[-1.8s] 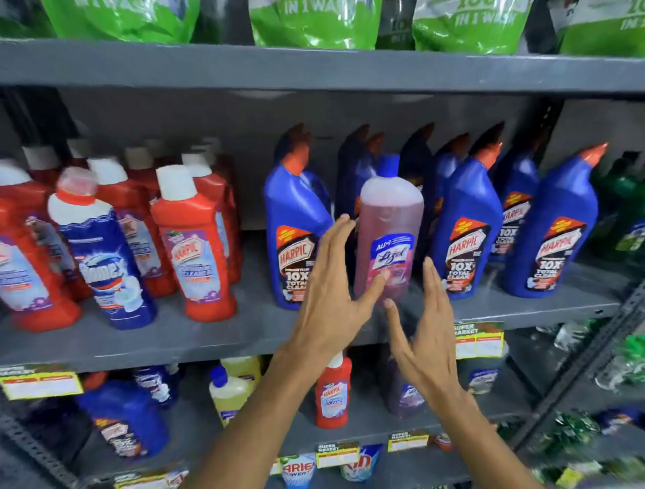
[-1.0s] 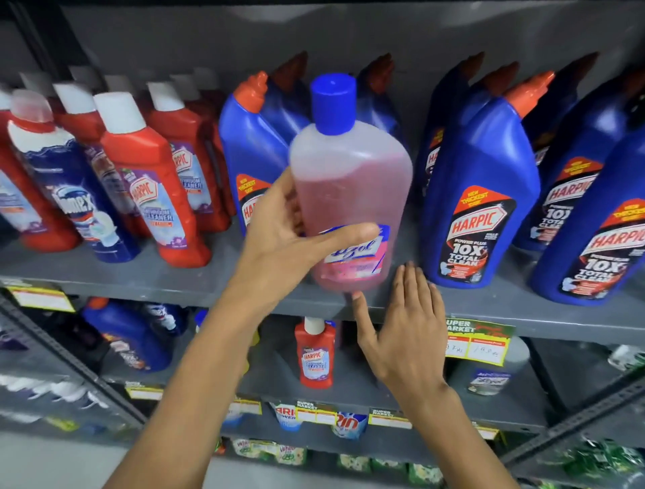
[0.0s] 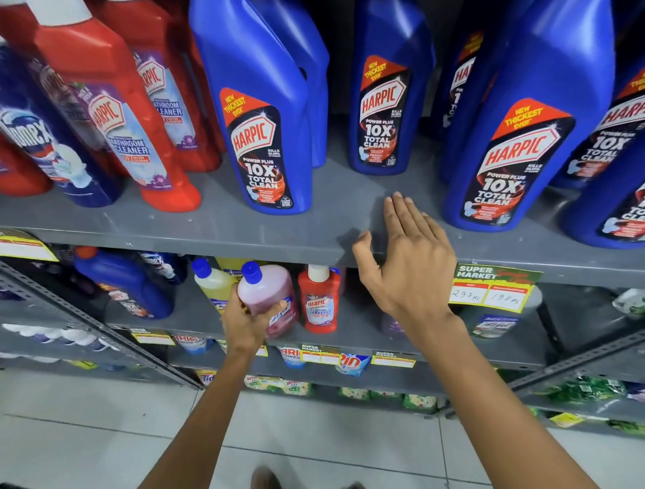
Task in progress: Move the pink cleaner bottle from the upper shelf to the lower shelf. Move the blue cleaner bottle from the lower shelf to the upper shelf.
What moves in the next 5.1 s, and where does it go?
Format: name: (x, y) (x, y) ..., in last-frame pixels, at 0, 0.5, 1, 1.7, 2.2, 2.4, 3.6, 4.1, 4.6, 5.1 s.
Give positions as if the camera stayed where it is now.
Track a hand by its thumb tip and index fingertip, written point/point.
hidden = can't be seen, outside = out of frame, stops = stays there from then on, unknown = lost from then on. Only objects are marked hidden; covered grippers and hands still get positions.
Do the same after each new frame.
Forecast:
blue Harpic toilet cleaner bottle: (123, 283) (123, 283) (123, 283) (123, 283) (123, 283) (123, 283) (123, 283) (129, 287) (105, 313) (130, 254)
left hand: (288, 306)/(253, 284) (278, 310)/(251, 285) (280, 308)/(250, 281) (275, 322)/(258, 308) (274, 340)/(254, 328) (274, 346)/(265, 340) (122, 321)/(100, 299) (134, 306)/(130, 291) (120, 338)/(115, 313) (145, 324)/(157, 262)
right hand: (371, 231)/(399, 201) (370, 231)/(398, 201) (370, 232)/(398, 201) (371, 232)/(398, 202) (371, 232)/(397, 204) (371, 232)/(396, 206) (149, 331)/(172, 298) (165, 319)/(187, 294) (158, 330)/(170, 303) (324, 278)/(335, 243)

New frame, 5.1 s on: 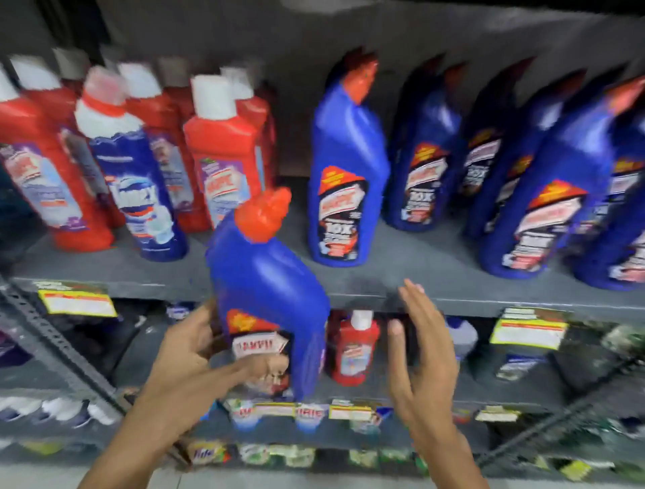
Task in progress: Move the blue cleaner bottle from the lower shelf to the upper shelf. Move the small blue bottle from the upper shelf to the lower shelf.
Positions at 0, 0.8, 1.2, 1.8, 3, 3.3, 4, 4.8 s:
blue Harpic toilet cleaner bottle: (268, 302) (432, 195) (430, 192) (431, 188) (432, 208) stops
small blue Domex bottle: (131, 176) (131, 176) (131, 176) (131, 176) (142, 182) (61, 189) (144, 353) (162, 343)
left hand: (286, 366)/(267, 311) (448, 232)/(417, 192) (441, 231)/(416, 192) (442, 229)/(411, 192) (151, 217)/(135, 188) (98, 232)/(71, 188) (156, 376)/(147, 348) (166, 365)/(159, 340)
right hand: (401, 322)/(408, 290) (453, 297)/(464, 273) (455, 295)/(465, 272) (455, 296)/(465, 272) (165, 282)/(189, 257) (172, 281)/(191, 256) stops

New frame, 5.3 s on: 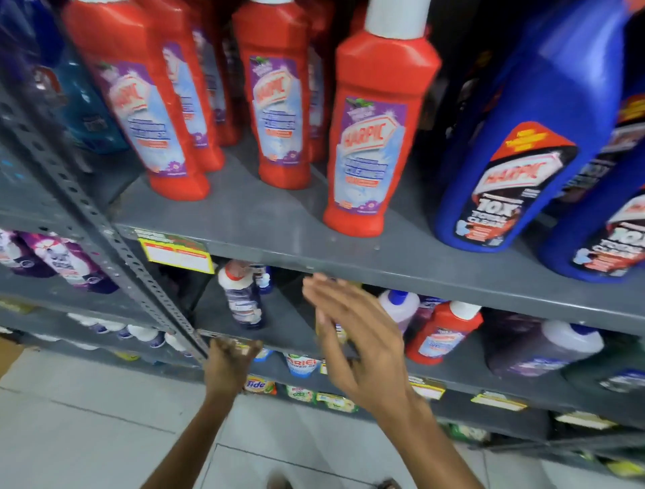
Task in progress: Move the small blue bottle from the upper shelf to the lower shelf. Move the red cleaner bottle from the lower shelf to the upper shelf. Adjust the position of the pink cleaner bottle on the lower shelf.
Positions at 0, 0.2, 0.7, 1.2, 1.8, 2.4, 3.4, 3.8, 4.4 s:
red Harpic bathroom cleaner bottle: (443, 334) (443, 334) (438, 332) (437, 349) (262, 298) (185, 124) (243, 120) stops
left hand: (264, 353)/(241, 354) (377, 404)/(365, 390) (451, 354)/(424, 326) (453, 375)/(427, 348) (290, 364)/(277, 316) (214, 177)/(200, 117) (258, 169)/(251, 110) (242, 203)/(199, 140) (408, 366)/(379, 332)
right hand: (326, 308)/(318, 280) (440, 362)/(435, 343) (462, 379)/(467, 358) (459, 377)/(462, 352) (373, 328)/(369, 297) (289, 257)/(302, 225) (292, 253)/(305, 225) (293, 272)/(301, 232) (455, 372)/(458, 341)

